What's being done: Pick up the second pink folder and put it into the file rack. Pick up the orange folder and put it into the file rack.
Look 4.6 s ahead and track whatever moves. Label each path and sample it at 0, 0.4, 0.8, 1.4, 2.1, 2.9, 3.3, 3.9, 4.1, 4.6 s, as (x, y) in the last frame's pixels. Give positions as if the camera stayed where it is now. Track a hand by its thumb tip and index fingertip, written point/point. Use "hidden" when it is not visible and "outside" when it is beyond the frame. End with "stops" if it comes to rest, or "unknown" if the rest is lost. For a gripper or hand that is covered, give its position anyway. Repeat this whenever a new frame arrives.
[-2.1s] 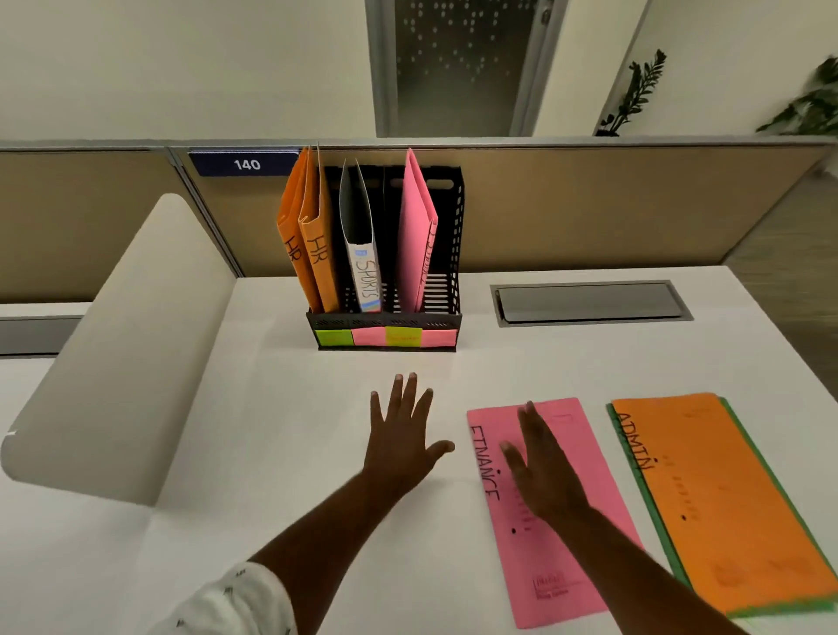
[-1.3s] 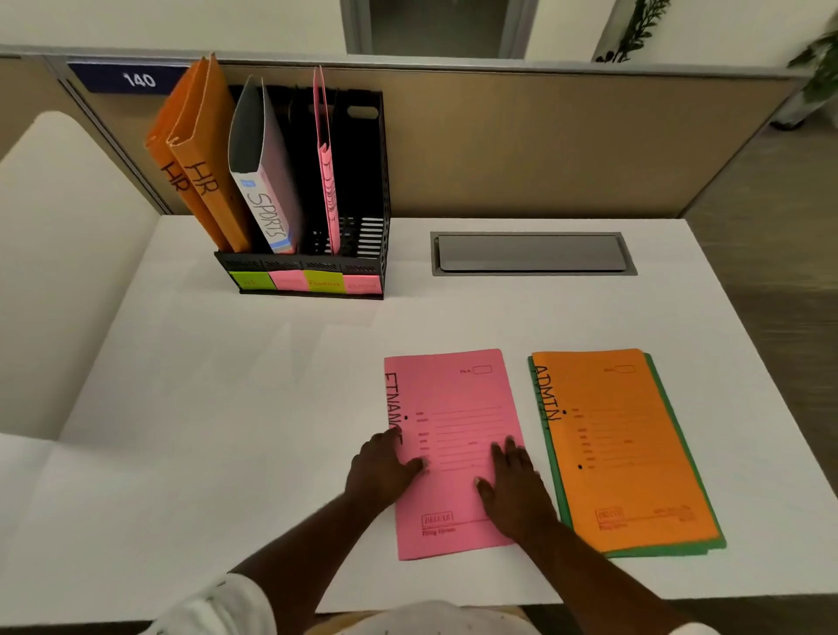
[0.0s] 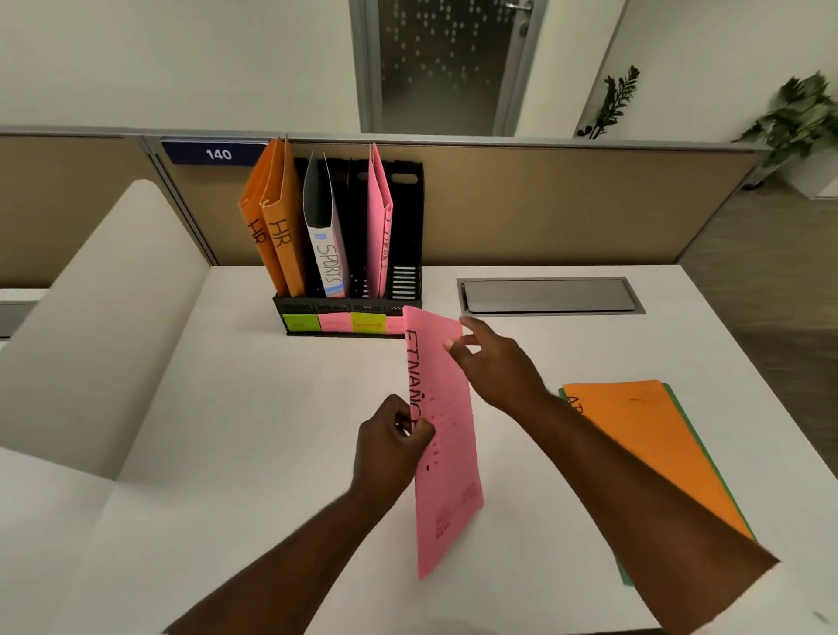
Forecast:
pink FINANCE folder: (445, 432) (391, 318) (377, 226) (375, 175) (384, 216) stops
orange ADMIN folder: (655, 452) (655, 452) (655, 452) (655, 452) (655, 452) (655, 452) (655, 452) (655, 452) (693, 470) (701, 468)
left hand: (428, 419)/(417, 428) (397, 350)/(385, 352) (394, 269)/(371, 242) (380, 220)/(360, 162) (360, 220)/(333, 168) (377, 421)/(355, 377) (428, 482)/(406, 434) (623, 523)/(574, 480) (659, 529)/(610, 497) (657, 502)/(645, 506)
right hand: (448, 339)/(462, 315) (358, 220)/(378, 205) (360, 144)/(362, 118) (362, 122)/(363, 93) (343, 197)/(348, 168) (438, 425)/(464, 387) (496, 501)/(523, 460) (660, 537)/(678, 489) (681, 541)/(689, 496) (691, 536)/(685, 501)

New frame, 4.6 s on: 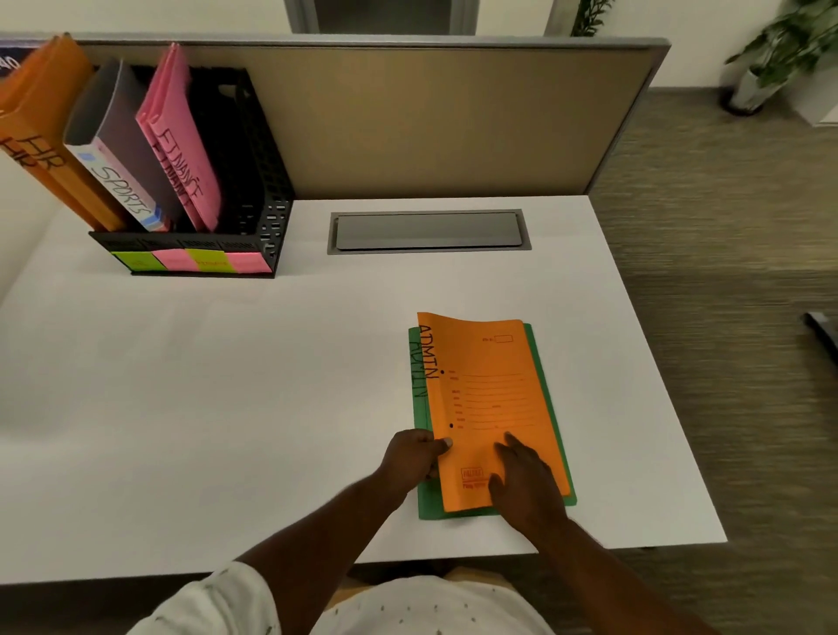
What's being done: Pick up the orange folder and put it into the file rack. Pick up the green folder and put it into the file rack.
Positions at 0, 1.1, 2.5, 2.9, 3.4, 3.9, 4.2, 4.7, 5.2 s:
orange ADMIN folder: (491, 408) (376, 401) (201, 101) (186, 77) (194, 106) (212, 142) stops
left hand: (447, 442)/(440, 446) (308, 431)/(308, 428) (188, 172)/(169, 146) (180, 148)/(126, 83) (184, 155)/(127, 90) (174, 157)/(108, 85) (193, 245)/(136, 178) (207, 396)/(194, 341) (312, 438)/(296, 386)
right hand: (491, 475)/(501, 442) (297, 303)/(331, 278) outside (107, 18)/outside (122, 82)/(131, 54) (162, 154)/(186, 124) (220, 266)/(255, 238) (278, 382)/(321, 348) (378, 426)/(410, 390)

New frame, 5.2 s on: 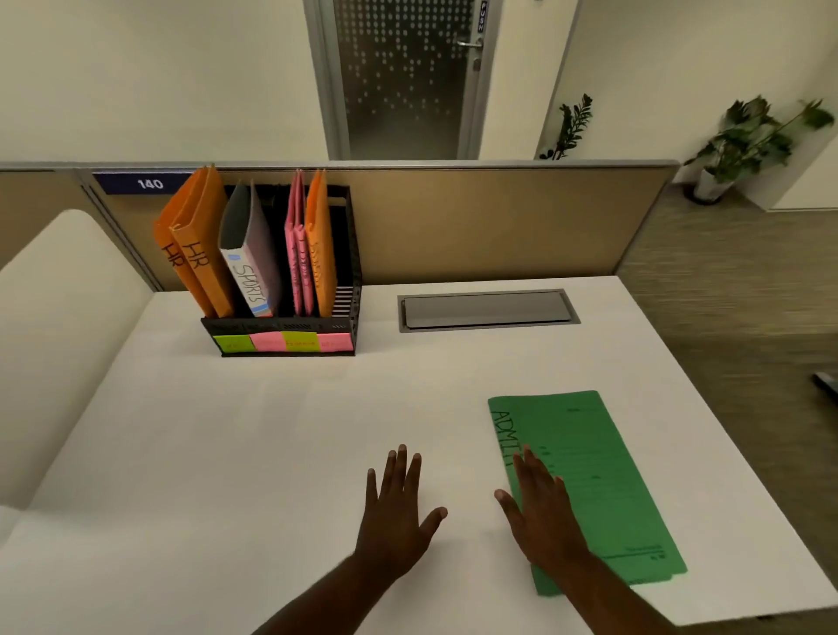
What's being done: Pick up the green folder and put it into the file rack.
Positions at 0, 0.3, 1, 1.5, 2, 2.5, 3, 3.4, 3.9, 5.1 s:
green ADMIN folder: (583, 484) (583, 484) (571, 484) (574, 489) (531, 484) (424, 460) (377, 406) (345, 316) (329, 230) (322, 218)
left hand: (443, 505)/(414, 455) (517, 517)/(479, 468) (558, 523)/(519, 493) (547, 503)/(541, 517) (511, 505)/(500, 513) (377, 473)/(360, 477) (343, 424)/(325, 435) (350, 368)/(335, 354) (331, 289)/(311, 240) (318, 246)/(310, 217)
right hand: (502, 491)/(518, 455) (564, 508)/(576, 469) (612, 533)/(614, 499) (617, 536)/(615, 500) (557, 497)/(557, 469) (416, 446)/(426, 423) (323, 288)/(355, 268) (320, 208)/(320, 201) (297, 126)/(294, 129) (294, 171)/(305, 133)

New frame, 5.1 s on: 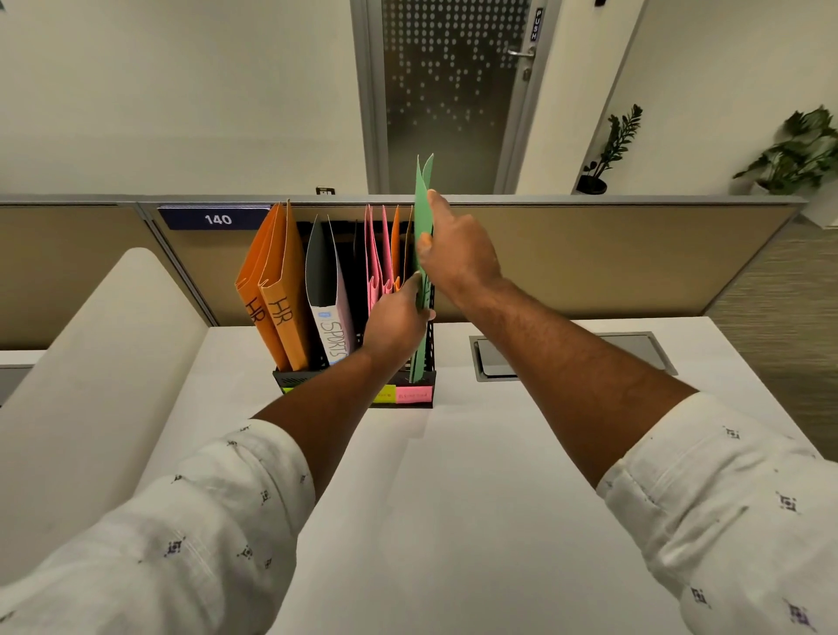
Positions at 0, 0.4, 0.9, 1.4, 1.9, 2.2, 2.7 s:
green ADMIN folder: (423, 268) (422, 266) (419, 263) (423, 264) (421, 260) (416, 260) (417, 293)
left hand: (430, 308)/(418, 273) (428, 307)/(415, 270) (421, 305)/(400, 250) (423, 300)/(394, 248) (424, 303)/(408, 252) (424, 299)/(402, 254) (414, 303)/(404, 272)
right hand: (423, 231)/(437, 186) (416, 236)/(430, 190) (417, 245)/(423, 192) (422, 232)/(426, 194) (413, 233)/(415, 206) (407, 230)/(409, 209) (405, 295)/(408, 258)

